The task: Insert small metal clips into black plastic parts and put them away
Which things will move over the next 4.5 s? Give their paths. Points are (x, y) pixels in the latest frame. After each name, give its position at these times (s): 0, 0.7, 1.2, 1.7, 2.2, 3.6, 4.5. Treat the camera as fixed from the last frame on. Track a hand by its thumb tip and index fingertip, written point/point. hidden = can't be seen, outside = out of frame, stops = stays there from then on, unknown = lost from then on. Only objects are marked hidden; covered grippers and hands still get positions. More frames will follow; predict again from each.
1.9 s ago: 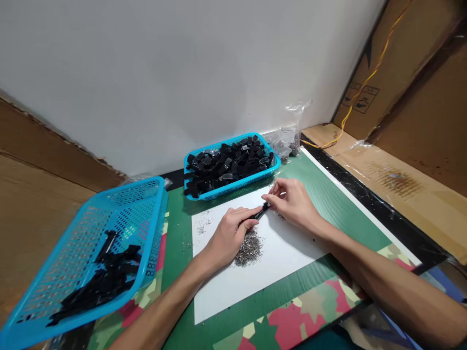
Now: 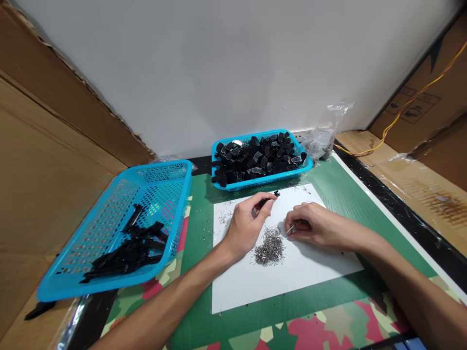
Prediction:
black plastic part: (266, 200) (273, 198) (282, 201) (273, 198) (267, 190) (274, 196) (274, 194)
thin metal rod tool: (290, 229) (291, 226) (289, 221) (287, 216) (286, 211) hidden hidden
left hand: (275, 201)/(278, 201) (278, 207)/(286, 205) (284, 220)/(289, 221) (279, 208)/(282, 216) (271, 201)/(277, 208) (279, 214)/(283, 214) (277, 210)/(283, 204)
right hand: (291, 234)/(290, 238) (290, 231)/(290, 235) (287, 213)/(288, 215) (288, 210)/(282, 212) (283, 215)/(282, 215) (284, 211)/(282, 214) (293, 209)/(291, 215)

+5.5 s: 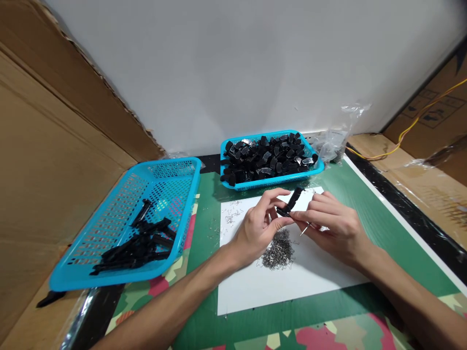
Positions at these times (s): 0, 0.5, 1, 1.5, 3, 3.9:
black plastic part: (290, 202) (292, 203) (295, 204) (289, 209) (292, 220) (295, 211)
thin metal rod tool: (304, 229) (305, 223) (304, 220) hidden (305, 201) (335, 185)
left hand: (293, 219)/(287, 195) (294, 221)/(288, 199) (289, 212)/(284, 213) (290, 215)/(288, 209) (292, 223)/(290, 225) (288, 218)/(287, 216)
right hand: (298, 216)/(294, 223) (301, 214)/(294, 223) (299, 212)/(292, 218) (302, 207)/(296, 214) (295, 208)/(297, 216) (321, 187)/(314, 198)

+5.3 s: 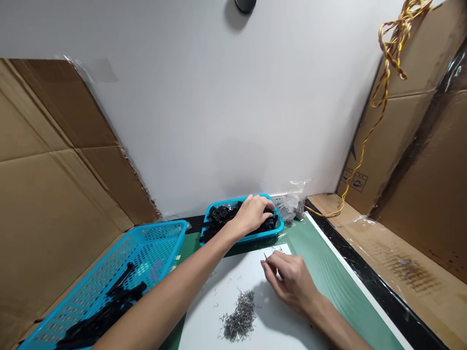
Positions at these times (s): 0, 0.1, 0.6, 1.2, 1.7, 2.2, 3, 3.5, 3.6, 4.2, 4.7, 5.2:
black plastic part: hidden hidden hidden hidden hidden hidden hidden hidden hidden (146, 247) (230, 265) (217, 279)
left hand: (273, 213)/(275, 212) (276, 215)/(277, 212) (249, 219)/(254, 219) (214, 270)/(219, 272) (145, 287)/(151, 283) (152, 300)/(154, 291) (158, 284)/(156, 282) (159, 270)/(159, 273) (158, 275)/(156, 276) (150, 249)/(144, 252) (239, 287)/(245, 279) (233, 281)/(228, 278)
right hand: (266, 261)/(273, 277) (265, 262)/(274, 279) (292, 233)/(296, 248) (289, 257)/(290, 261) (286, 269)/(292, 273) (285, 262)/(293, 268) (277, 257)/(284, 265) (278, 255)/(288, 271) (278, 255)/(288, 271) (275, 252)/(284, 264) (253, 273)/(258, 288) (248, 278)/(257, 292)

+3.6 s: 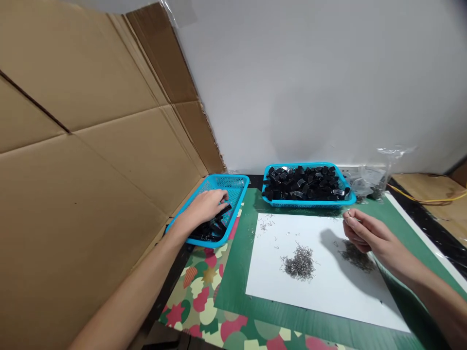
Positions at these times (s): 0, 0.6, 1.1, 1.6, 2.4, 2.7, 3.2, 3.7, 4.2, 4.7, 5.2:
black plastic part: hidden (218, 182) (291, 212) (276, 220) (287, 222) (284, 219) (292, 228) (302, 236) (304, 239) stops
small metal clip: hidden hidden (312, 227) (310, 230) (305, 236) (303, 239) (317, 232) (317, 231) (318, 236) stops
left hand: (227, 205)/(225, 205) (221, 185)/(217, 186) (300, 231)/(306, 227) (292, 225)/(286, 222) (307, 242)/(303, 244) (304, 237)/(300, 241) (299, 239)/(297, 219) (304, 246)/(313, 231) (306, 248)/(310, 239) (308, 251)/(310, 242) (307, 247)/(310, 244)
right hand: (347, 216)/(353, 234) (344, 212)/(350, 226) (317, 224)/(319, 238) (310, 227)/(315, 240) (302, 235)/(307, 249) (306, 238)/(304, 245) (319, 234)/(319, 238) (321, 232)/(322, 238) (319, 237)/(321, 246) (318, 240)/(320, 246) (318, 241)/(321, 246)

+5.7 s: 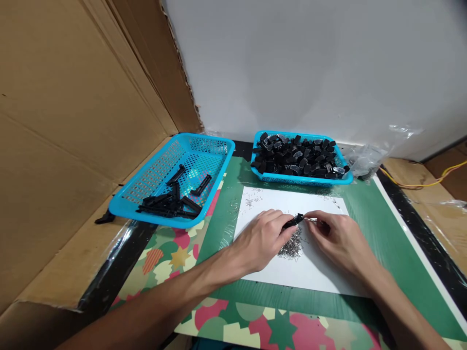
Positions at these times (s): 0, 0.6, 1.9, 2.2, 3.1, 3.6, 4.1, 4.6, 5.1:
black plastic part: (293, 222) (293, 224) (286, 206) (287, 203) (290, 204) (289, 205) (287, 199) (294, 208) (293, 203)
left hand: (297, 229)/(297, 221) (297, 230)/(299, 225) (290, 215)/(294, 200) (288, 213)/(291, 204) (296, 224)/(300, 224) (305, 234)/(297, 232) (304, 226)/(293, 224) (305, 228)/(297, 233) (296, 222)/(303, 227)
right hand: (308, 221)/(303, 220) (320, 208)/(319, 211) (316, 218)/(309, 226) (305, 231)/(303, 238) (307, 225)/(307, 234) (303, 225)/(301, 237) (306, 226)/(298, 228) (309, 228)/(303, 230) (312, 228)/(308, 231)

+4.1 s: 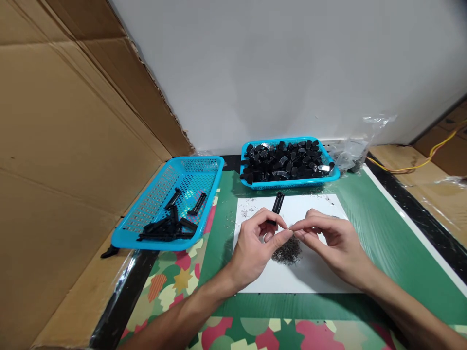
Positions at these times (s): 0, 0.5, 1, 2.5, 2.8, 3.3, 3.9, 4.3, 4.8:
black plastic part: (277, 207) (284, 215) (282, 210) (300, 219) (292, 221) (289, 219) (285, 223) stops
left hand: (294, 232)/(286, 230) (295, 233)/(291, 239) (287, 228)/(296, 232) (294, 230)/(302, 213) (292, 228)/(291, 218) (286, 226)/(285, 217) (284, 227)/(287, 223) stops
right hand: (297, 231)/(290, 234) (300, 233)/(294, 236) (303, 233)/(299, 236) (308, 224)/(299, 230) (302, 221)/(296, 225) (313, 216)/(294, 205) (280, 207)/(288, 211) (279, 211)/(288, 214) (283, 207)/(290, 212)

